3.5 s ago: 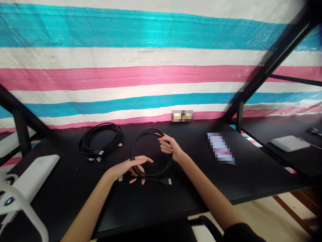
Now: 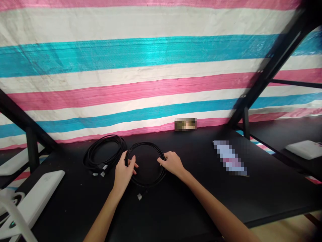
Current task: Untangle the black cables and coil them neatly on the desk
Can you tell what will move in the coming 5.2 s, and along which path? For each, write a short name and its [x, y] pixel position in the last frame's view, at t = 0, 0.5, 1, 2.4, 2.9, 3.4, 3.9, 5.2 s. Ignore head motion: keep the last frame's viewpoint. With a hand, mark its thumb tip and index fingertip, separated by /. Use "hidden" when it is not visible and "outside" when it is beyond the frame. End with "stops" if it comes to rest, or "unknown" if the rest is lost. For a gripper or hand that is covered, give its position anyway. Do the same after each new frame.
coiled black HDMI cable: [146, 165] [154, 177] [157, 183] [155, 174] [157, 175] [158, 171] [136, 151] [147, 162]
left hand: [136, 156]/[132, 151] [141, 162]/[143, 159] [145, 164]/[146, 159] [154, 179]/[162, 179] [155, 185]/[164, 183] [151, 176]/[155, 167] [135, 159]/[133, 148] [135, 154]/[131, 149]
right hand: [159, 159]/[163, 166] [158, 158]/[155, 154] [154, 159]/[150, 155] [161, 149]/[156, 144] [163, 148]/[158, 143] [161, 149]/[157, 142] [157, 149]/[155, 149] [158, 148]/[155, 149]

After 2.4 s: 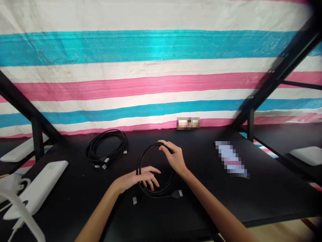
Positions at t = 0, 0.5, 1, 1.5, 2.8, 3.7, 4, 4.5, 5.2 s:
coiled black HDMI cable: [155, 169] [157, 171] [159, 167] [138, 146] [148, 158] [152, 160] [149, 156] [147, 152] [151, 142]
left hand: [154, 175]/[162, 175] [155, 180]/[164, 179] [152, 171]/[156, 162] [137, 154]/[135, 143] [136, 149]/[133, 144] [141, 152]/[141, 147] [134, 150]/[140, 144] [163, 182]/[163, 166] [151, 156]/[150, 155]
right hand: [162, 145]/[158, 141] [164, 145]/[160, 140] [162, 146]/[159, 139] [159, 145]/[156, 146] [159, 145]/[157, 146] [163, 146]/[164, 159] [163, 142]/[164, 155] [168, 141]/[165, 155] [164, 143]/[162, 152]

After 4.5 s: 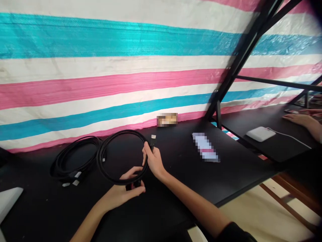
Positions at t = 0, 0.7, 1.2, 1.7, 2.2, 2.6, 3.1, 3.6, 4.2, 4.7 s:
coiled black HDMI cable: [124, 157] [129, 145] [118, 148] [107, 148] [123, 149] [124, 150] [129, 152] [130, 163] [129, 169] [126, 174]
left hand: [142, 185]/[144, 168] [128, 161]/[130, 158] [118, 159]/[118, 160] [121, 159]/[119, 158] [119, 160]/[115, 157] [116, 161]/[113, 155] [119, 165]/[118, 158] [116, 164]/[109, 150] [112, 161]/[115, 154] [113, 157]/[116, 157]
right hand: [145, 142]/[144, 156] [141, 144]/[142, 153] [131, 158]/[128, 162] [134, 155]/[129, 160] [137, 149]/[134, 158] [136, 153]/[135, 159] [140, 154]/[139, 149] [142, 155]/[137, 153] [140, 157]/[136, 156] [134, 153]/[131, 145]

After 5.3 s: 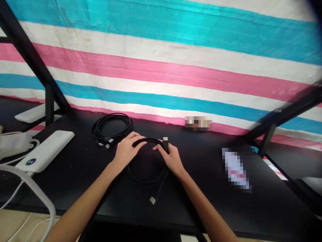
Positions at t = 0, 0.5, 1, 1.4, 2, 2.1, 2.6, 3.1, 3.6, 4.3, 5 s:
coiled black HDMI cable: [147, 162] [146, 166] [146, 168] [148, 167] [159, 150] [161, 147] [157, 143] [154, 142] stops
left hand: [145, 141]/[146, 139] [147, 146]/[148, 141] [146, 140]/[142, 154] [148, 141]/[144, 152] [138, 138]/[157, 140] [144, 147]/[163, 145] [160, 157]/[161, 150] [145, 143]/[143, 138] [143, 138]/[139, 129] [158, 163]/[160, 157] [155, 156]/[155, 157]
right hand: [159, 145]/[155, 148] [157, 147]/[153, 150] [157, 148]/[153, 142] [156, 147]/[152, 142] [176, 135]/[173, 144] [180, 135]/[176, 144] [177, 135]/[171, 144] [170, 136]/[164, 138] [167, 138]/[163, 152] [162, 142]/[163, 142] [159, 143]/[161, 148]

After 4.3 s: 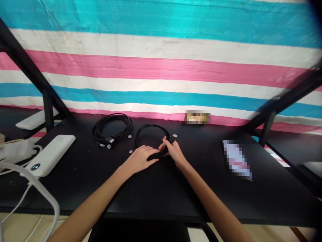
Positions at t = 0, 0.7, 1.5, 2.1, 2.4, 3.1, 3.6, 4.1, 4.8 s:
coiled black HDMI cable: [153, 143] [154, 142] [154, 135] [168, 125] [157, 130] [153, 141] [157, 154] [160, 155] [160, 153]
left hand: [159, 159]/[161, 153] [156, 153]/[156, 154] [156, 154]/[152, 150] [145, 135]/[137, 132] [143, 134]/[143, 137] [141, 138]/[129, 147] [150, 144]/[136, 149] [149, 142]/[142, 149] [158, 152]/[154, 162]
right hand: [162, 139]/[163, 139] [159, 140]/[162, 144] [165, 136]/[165, 146] [178, 135]/[173, 144] [169, 135]/[166, 145] [178, 130]/[163, 128] [165, 138]/[163, 128] [170, 138]/[165, 132] [174, 138]/[167, 129]

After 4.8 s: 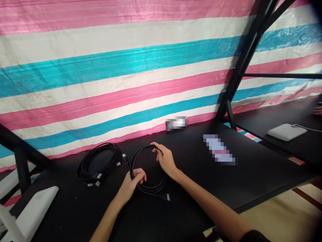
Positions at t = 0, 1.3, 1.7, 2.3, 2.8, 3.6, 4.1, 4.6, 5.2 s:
coiled black HDMI cable: [149, 170] [147, 154] [148, 155] [152, 162] [157, 182] [153, 180] [150, 172] [147, 166] [149, 163]
left hand: [146, 170]/[145, 182] [150, 168]/[150, 165] [140, 152]/[131, 150] [136, 163]/[137, 156] [148, 163]/[149, 161] [145, 159]/[147, 158] [138, 156]/[141, 157] [157, 169]/[151, 159] [156, 184]/[156, 177]
right hand: [159, 151]/[150, 144] [163, 143]/[160, 142] [160, 149]/[160, 144] [161, 156]/[159, 149] [152, 163]/[148, 160] [152, 155]/[148, 156] [150, 155]/[152, 159] [153, 153]/[155, 159] [158, 151]/[159, 155]

